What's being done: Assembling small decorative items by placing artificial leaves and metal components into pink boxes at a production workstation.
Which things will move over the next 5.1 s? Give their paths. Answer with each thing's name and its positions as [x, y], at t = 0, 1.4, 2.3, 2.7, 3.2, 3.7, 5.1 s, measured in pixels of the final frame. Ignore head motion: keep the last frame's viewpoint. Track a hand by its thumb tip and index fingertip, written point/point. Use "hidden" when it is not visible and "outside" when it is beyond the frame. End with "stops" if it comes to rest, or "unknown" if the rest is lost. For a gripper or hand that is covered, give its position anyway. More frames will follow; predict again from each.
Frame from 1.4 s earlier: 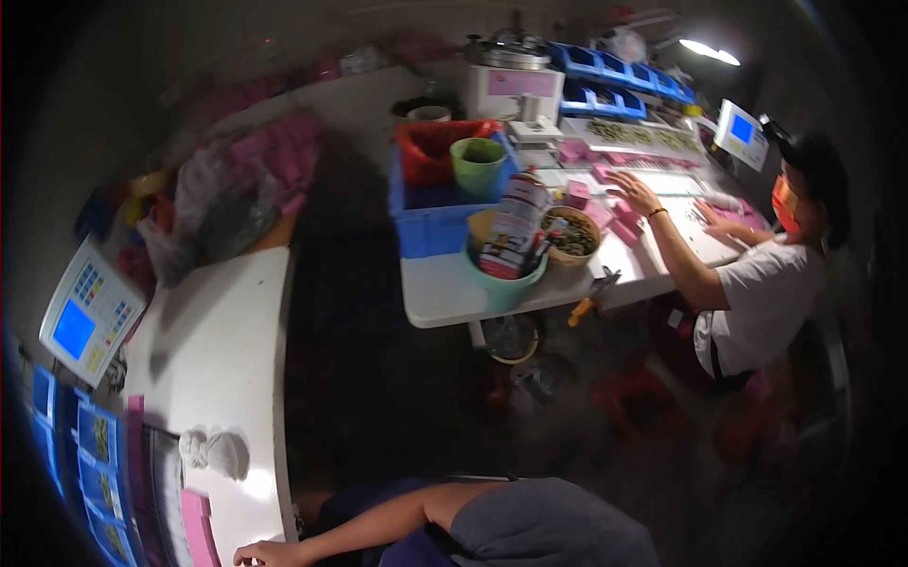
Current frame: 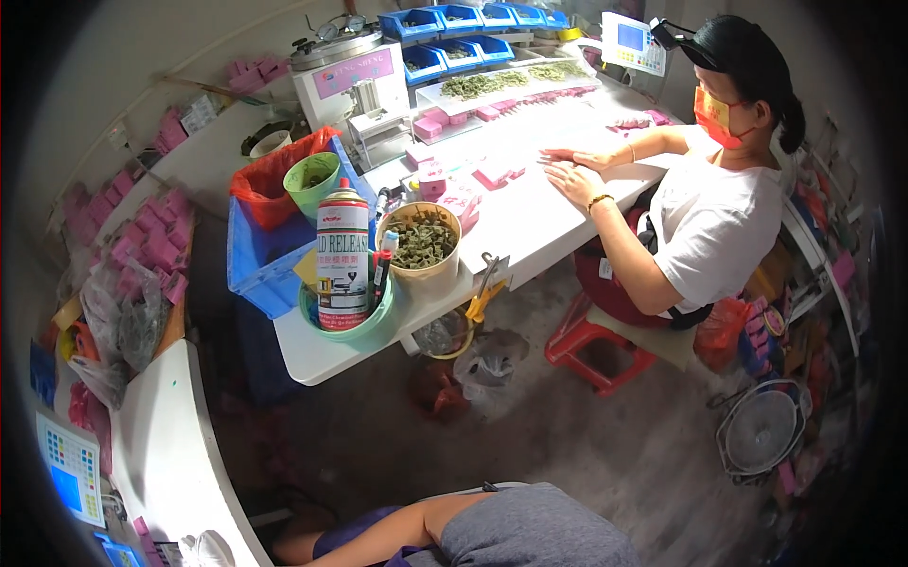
pink rubber mold block: [140, 526] [140, 526] [140, 526] [140, 526] outside outside outside
left hand: [280, 562]/[269, 557] outside outside unknown
right hand: outside outside outside outside outside outside [226, 495]/[215, 481]

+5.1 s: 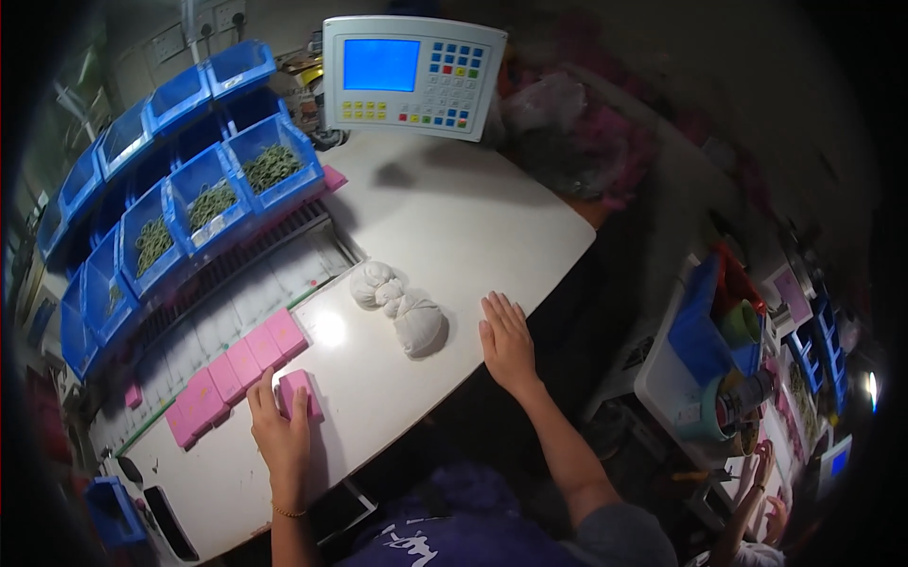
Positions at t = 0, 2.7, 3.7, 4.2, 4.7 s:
pink rubber mold block: [297, 394] [305, 392] [329, 452] stops
left hand: [300, 393]/[273, 374] [315, 432]/[289, 423] [345, 462]/[315, 436] [347, 464]/[313, 432] [313, 475]/[295, 450]
right hand: [483, 323]/[486, 301] outside [339, 472]/[322, 446] [316, 433]/[320, 436] [340, 418]/[336, 425]

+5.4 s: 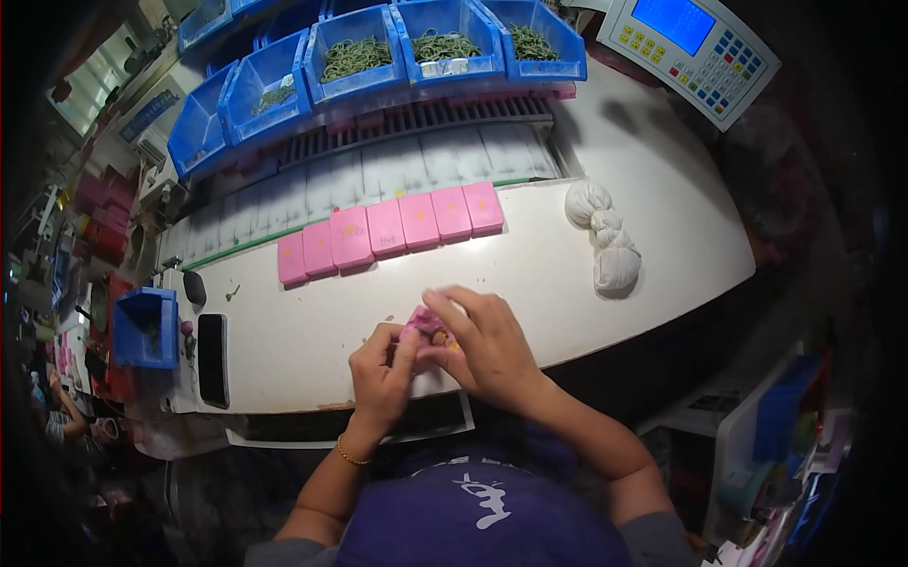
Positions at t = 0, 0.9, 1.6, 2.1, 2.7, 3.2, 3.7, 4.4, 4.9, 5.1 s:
pink rubber mold block: [428, 330] [450, 331] [444, 333] [429, 343] [429, 337] [436, 352] [445, 359] [431, 337] [459, 306] [499, 330]
small green wax ring: [438, 337] [456, 331] [459, 307] [468, 292] stops
knotted white cloth powder pouch: [606, 238] [606, 238] [606, 238] [606, 238] [605, 228] [482, 302] [475, 339] [613, 284] stops
left hand: [416, 336]/[413, 347] [441, 347]/[430, 350] [419, 347]/[428, 349] [393, 343]/[401, 352] [399, 289]/[448, 298] [407, 298]/[455, 319] [412, 294]/[460, 321] [403, 282]/[452, 301] [437, 307]/[465, 300] [485, 323]/[504, 314]
right hand: [435, 339]/[431, 295] [471, 348]/[469, 307] [476, 313]/[476, 306] [460, 363]/[469, 328] [612, 235]/[611, 204] [502, 345]/[468, 312] [494, 382]/[457, 368] [570, 336]/[557, 298] [491, 395]/[488, 386] [541, 382]/[564, 361]

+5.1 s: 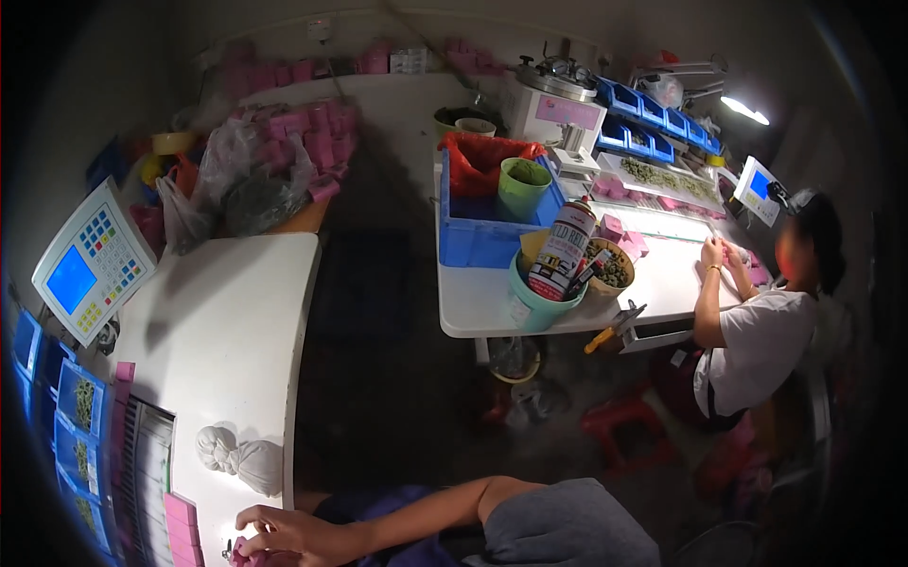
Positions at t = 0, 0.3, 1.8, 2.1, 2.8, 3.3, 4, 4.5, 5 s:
pink rubber mold block: [250, 554] [266, 564] outside outside hidden outside outside outside outside
left hand: [237, 564]/[245, 542] outside/[268, 554] outside outside outside outside [184, 562]/outside [164, 556]/outside outside
right hand: [267, 564]/[245, 551] [287, 566]/[261, 556] unknown

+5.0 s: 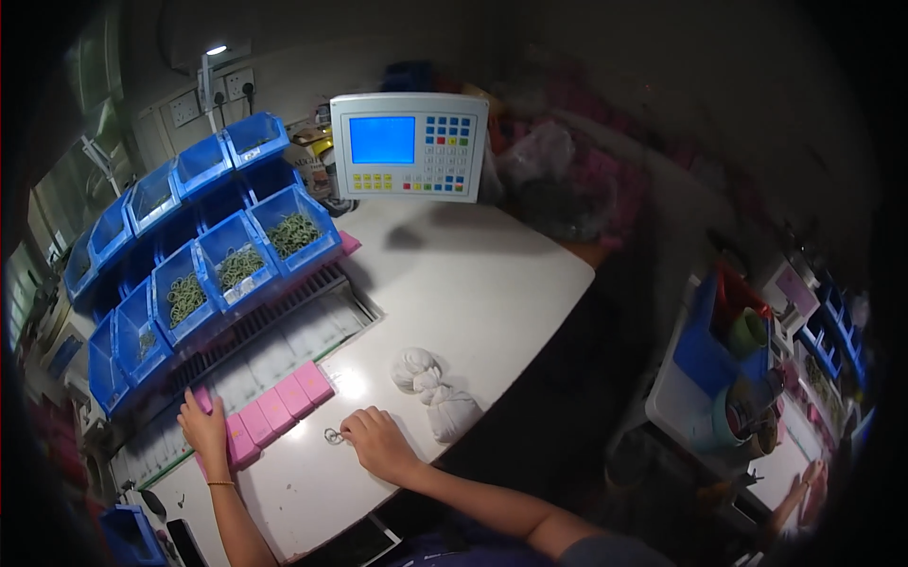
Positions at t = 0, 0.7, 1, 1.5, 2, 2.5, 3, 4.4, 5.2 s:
pink rubber mold block: [203, 401] [158, 425] [158, 425] [158, 425] [158, 425] [158, 425] [158, 425] hidden hidden
small green wax ring: [332, 435] [326, 434] [315, 446] [338, 443] [342, 446] [338, 458] [343, 451] [340, 465] [343, 480]
left hand: [214, 402]/[186, 389] [348, 462]/[340, 438] [333, 456]/[351, 454] [337, 464]/[361, 466] [346, 470]/[360, 473] [353, 471]/[355, 473] [352, 478]/[346, 473] [341, 525]/[336, 518] [344, 485]/[334, 469]
right hand: [345, 437]/[346, 432] [358, 445]/[359, 420] [359, 465]/[357, 441] [353, 454]/[343, 461] [356, 457]/[346, 461] [350, 465]/[344, 459] [353, 466]/[346, 467] [346, 480]/[348, 481] [355, 489]/[352, 490]

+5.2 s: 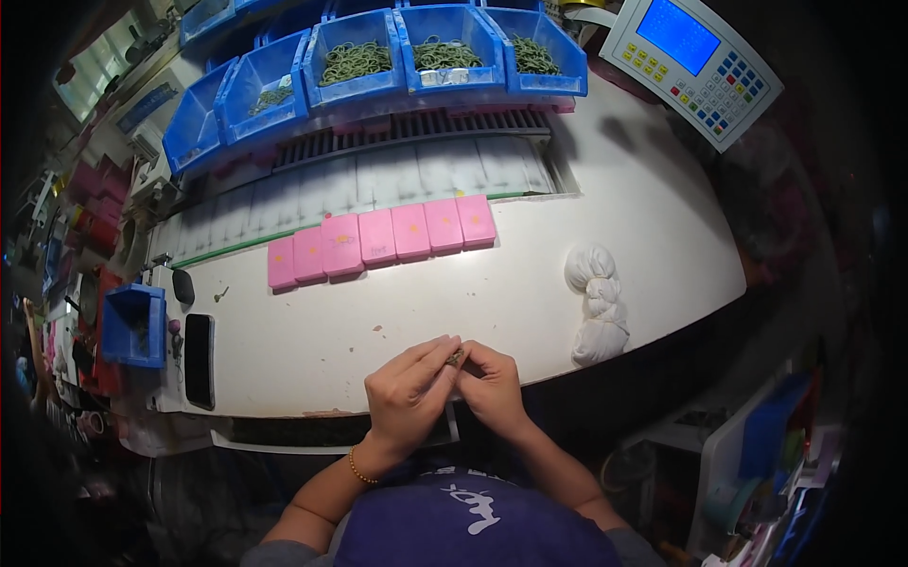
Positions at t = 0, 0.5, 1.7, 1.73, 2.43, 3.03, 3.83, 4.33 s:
small green wax ring: [457, 357] [449, 358] [448, 334] [448, 334] [452, 344] [434, 299] [462, 185] [552, 96]
left hand: [449, 361]/[452, 339] [450, 363]/[453, 349] [442, 344]/[449, 344] [441, 344]/[448, 346] [447, 354]/[447, 349] [429, 310]/[428, 308] [452, 196]/[445, 196] [546, 103]/[538, 103]
right hand: [449, 366]/[445, 365] [444, 369]/[444, 364] [456, 356]/[456, 352] [459, 355]/[459, 349] [462, 343]/[460, 336] [521, 307]/[511, 304] [513, 308]/[503, 306] [510, 309]/[500, 306]

